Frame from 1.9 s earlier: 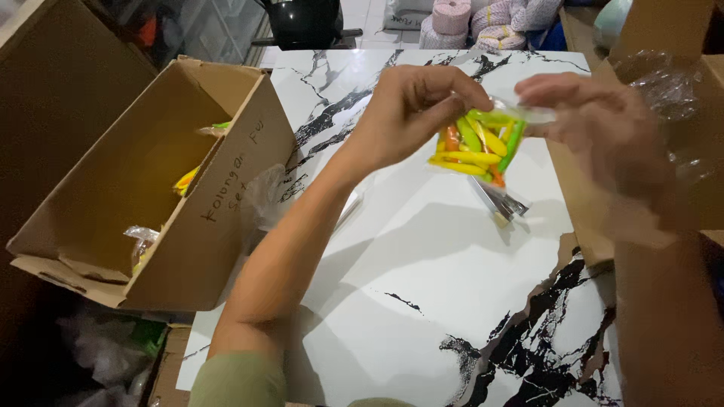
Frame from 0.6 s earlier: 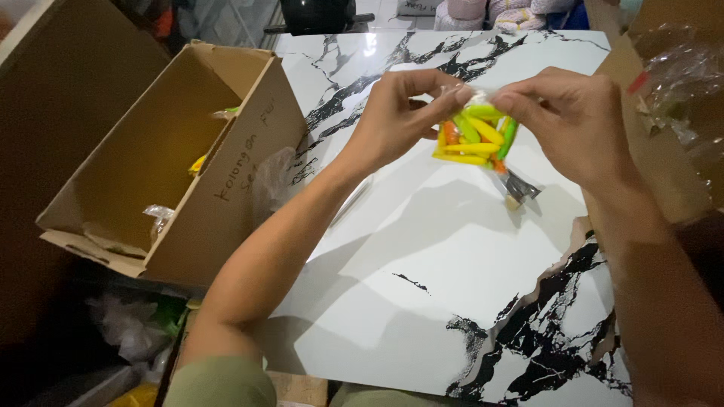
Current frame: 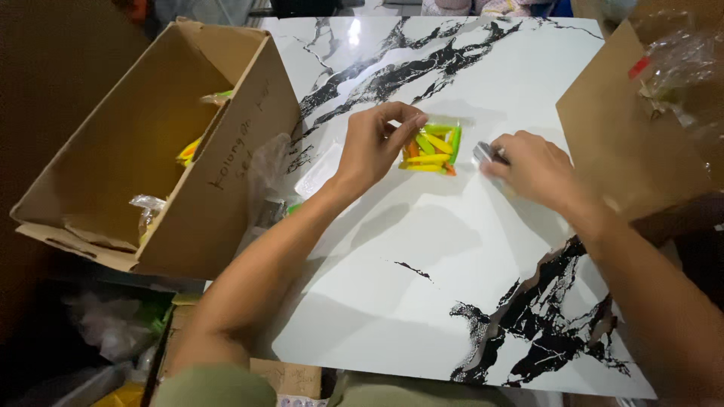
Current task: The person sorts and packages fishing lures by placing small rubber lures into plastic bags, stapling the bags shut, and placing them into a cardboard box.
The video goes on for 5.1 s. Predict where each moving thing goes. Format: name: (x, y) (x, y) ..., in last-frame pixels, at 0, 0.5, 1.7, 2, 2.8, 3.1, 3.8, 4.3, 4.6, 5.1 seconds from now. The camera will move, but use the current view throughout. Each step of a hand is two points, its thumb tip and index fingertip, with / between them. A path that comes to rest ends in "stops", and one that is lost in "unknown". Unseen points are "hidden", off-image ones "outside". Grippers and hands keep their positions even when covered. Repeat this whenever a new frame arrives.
small clear packet of colorful lures: (431, 147) (442, 158) (438, 163) (442, 168) (439, 158) (438, 161) (438, 151) (356, 204) (285, 193) (98, 165)
metal stapler: (490, 157) (495, 78) (473, 98) (476, 102) (468, 101) (466, 102) (479, 90) (493, 117) (498, 128) (498, 128)
cardboard box with handwriting: (164, 153) (164, 153) (164, 153) (164, 153) (164, 153) (164, 153) (164, 153) (164, 153) (164, 153) (123, 190)
left hand: (423, 120)/(423, 119) (433, 131)/(435, 134) (431, 137)/(437, 138) (435, 142)/(440, 143) (432, 135)/(429, 141) (433, 138)/(432, 142) (424, 130)/(420, 138) (349, 170)/(349, 170) (154, 226)/(175, 220) (118, 264)/(125, 255)
right hand: (483, 166)/(497, 151) (521, 39)/(509, 48) (490, 58)/(478, 77) (487, 64)/(478, 82) (493, 55)/(479, 72) (488, 58)/(473, 79) (501, 34)/(480, 56) (464, 141)/(453, 131) (361, 178)/(326, 146) (73, 158)/(105, 132)

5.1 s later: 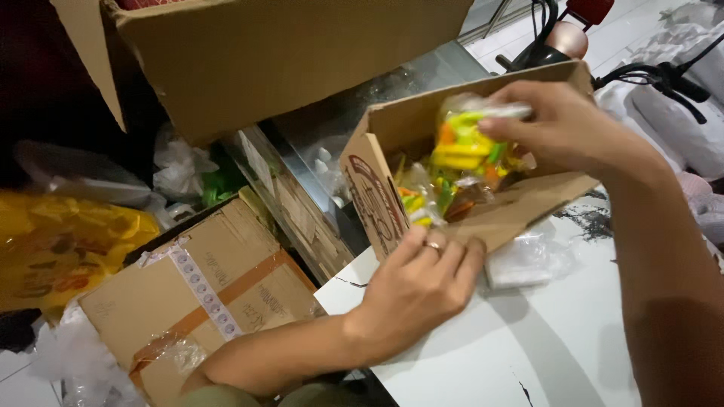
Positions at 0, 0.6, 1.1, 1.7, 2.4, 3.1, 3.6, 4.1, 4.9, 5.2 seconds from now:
metal stapler: (704, 381) (704, 381) (704, 381) (704, 381) (704, 381) (704, 381) (704, 381) (704, 381) outside outside
cardboard box with handwriting: (464, 170) (477, 211) (634, 228) stops
clear plastic lure bag: hidden hidden hidden hidden hidden hidden outside (627, 371) (636, 376) (670, 401)
left hand: (455, 236)/(468, 237) (476, 287)/(478, 281) (638, 368)/(649, 349) outside outside outside outside outside (719, 376)/outside outside
right hand: (480, 130)/(496, 123) (671, 291)/(676, 309) outside outside outside unknown

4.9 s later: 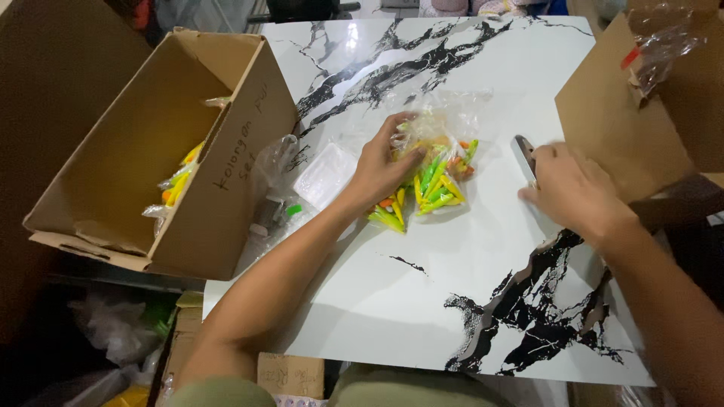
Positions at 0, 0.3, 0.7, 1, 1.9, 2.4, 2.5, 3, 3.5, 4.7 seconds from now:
metal stapler: (527, 158) (544, 176) stops
clear plastic lure bag: (390, 203) (420, 196) (459, 185) (463, 186) (425, 122) (426, 127) (455, 143) (425, 154) (424, 146) (416, 55)
small bag of yellow-green lures: (421, 133) (444, 126) (477, 115) stops
large clear bag of colorful lures: (443, 175) (469, 167) (505, 154) (501, 159) (533, 134) (551, 118) stops
left hand: (422, 150)/(414, 111) (450, 137)/(444, 103) (478, 120)/(467, 92) (496, 104)/(483, 73) (386, 119)/(392, 92) (448, 89)/(474, 65) (458, 92)/(481, 66) (413, 174)/(434, 147) (435, 105)/(439, 109) (428, 25)/(440, 10)
right hand: (524, 187)/(534, 154) (481, 136)/(505, 104) (480, 144)/(505, 103) (468, 157)/(505, 99) (508, 108)/(564, 50) (461, 119)/(463, 77) (458, 118)/(454, 113) (480, 134)/(480, 113) (453, 149)/(462, 113) (438, 164)/(443, 168)

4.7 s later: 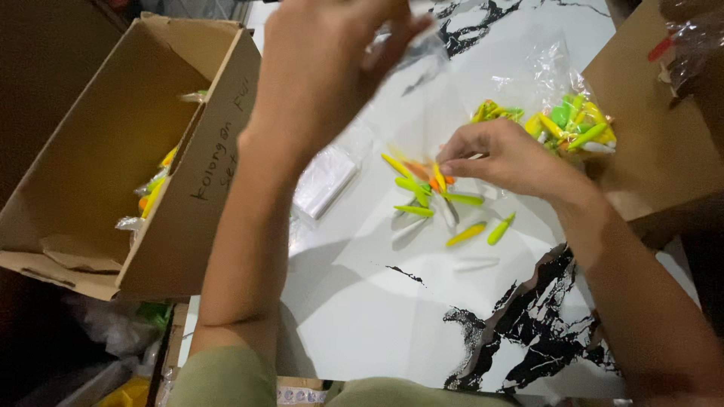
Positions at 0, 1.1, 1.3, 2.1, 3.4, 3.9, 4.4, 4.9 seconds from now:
clear plastic lure bag: (413, 57) (472, 90) (488, 77) (423, 78) (428, 110) (421, 112) (428, 110) (424, 130)
white rubber lure: hidden (521, 315) (521, 315) (498, 273) hidden hidden hidden hidden
orange rubber lure: hidden (455, 150) (455, 150) (455, 150) (455, 150) (453, 150) (501, 165) hidden
lime green rubber lure: (464, 199) (464, 199) (464, 199) (464, 199) (464, 199) (464, 199) (462, 157) (440, 110)
left hand: (427, 20)/(442, 3) (482, 104)/(479, 106) (469, 52)/(469, 58) (390, 61)/(424, 58) (429, 79)/(451, 70) (403, 67)/(435, 82) (393, 88)/(443, 89) (406, 107)/(460, 106)
right hand: (438, 169)/(443, 173) (491, 80)/(481, 103) (489, 82)/(511, 103) (515, 292)/(507, 263) (448, 130)/(434, 114) (470, 150)/(454, 141) (468, 166)/(461, 148) (444, 111)/(448, 99)

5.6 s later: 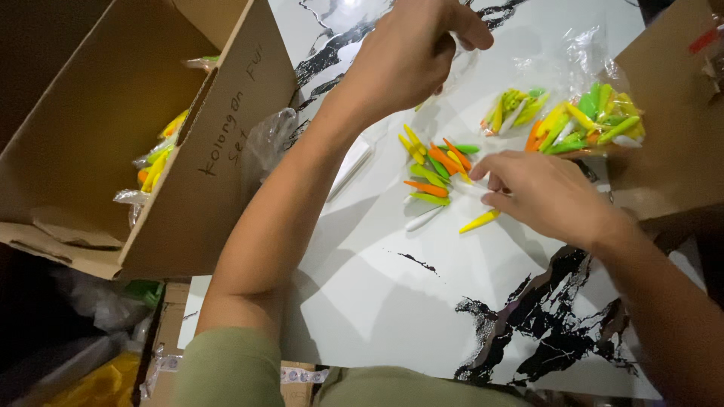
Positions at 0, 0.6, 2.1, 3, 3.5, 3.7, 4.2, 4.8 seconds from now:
clear plastic lure bag: (450, 79) (446, 113) (438, 104) (445, 99) (446, 105) (462, 124) (465, 124) (434, 83)
yellow rubber lure: (480, 220) (497, 72) hidden hidden hidden hidden hidden hidden
white rubber lure: (502, 135) (533, 65) hidden hidden hidden hidden hidden hidden
white rubber lure: (423, 218) (423, 218) (423, 218) (464, 174) (494, 143) (505, 59) hidden hidden
orange rubber lure: (427, 189) (427, 189) (509, 42) hidden hidden hidden hidden hidden
pair of lime green rubber lures: (430, 199) (430, 199) (430, 199) (430, 199) (430, 199) (430, 199) (430, 199) (474, 132)
left hand: (425, 52)/(485, 49) (444, 68)/(496, 78) (436, 57)/(494, 62) (433, 53)/(492, 63) (423, 63)/(490, 75) (448, 67)/(509, 76) (455, 65)/(521, 54) (416, 33)/(474, 35)
right hand: (484, 204)/(476, 186) (496, 92)/(497, 73) (511, 62)/(495, 46) (420, 229)/(414, 207) (471, 155)/(471, 136) (504, 57)/(521, 39) (480, 68)/(477, 61) (469, 210)/(442, 205)

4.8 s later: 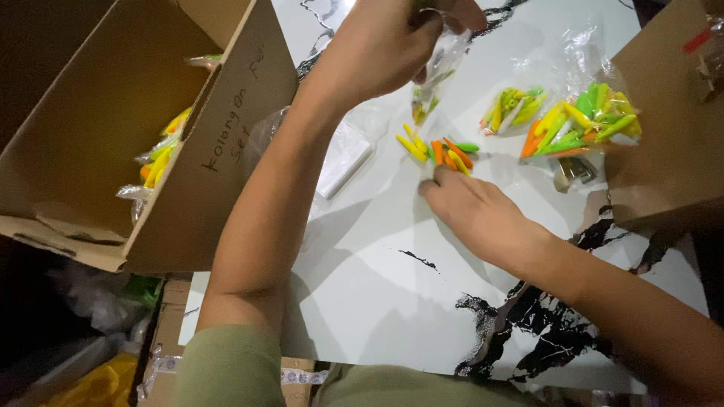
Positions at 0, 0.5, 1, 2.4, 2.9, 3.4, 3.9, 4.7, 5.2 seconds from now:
clear plastic lure bag: (436, 79) (458, 119) (450, 100) (455, 132) (433, 94) (434, 99) (453, 126) (432, 91) (433, 91)
pair of lime green rubber lures: (472, 122) (520, 53) hidden hidden hidden hidden hidden hidden hidden
pair of yellow rubber lures: (413, 144) (413, 144) (413, 144) (467, 97) hidden hidden hidden hidden hidden
orange and green rubber lures: (463, 151) (463, 151) (463, 151) (463, 151) (461, 149) (494, 98) hidden hidden hidden
yellow and orange rubber lures: (462, 169) (462, 169) (462, 169) (462, 169) (462, 169) (462, 169) (462, 169) (452, 161) (483, 167)
left hand: (418, 30)/(475, 32) (443, 59)/(505, 67) (438, 41)/(494, 48) (442, 63)/(509, 83) (419, 43)/(481, 53) (424, 42)/(483, 58) (434, 66)/(509, 78) (417, 44)/(476, 45) (423, 38)/(479, 52)
right hand: (469, 207)/(442, 202) (521, 60)/(528, 46) (503, 67)/(493, 53) (473, 96)/(458, 78) (459, 149)/(460, 138) (496, 93)/(491, 93) (474, 85)/(485, 101) (454, 155)/(458, 151) (484, 180)/(500, 175)

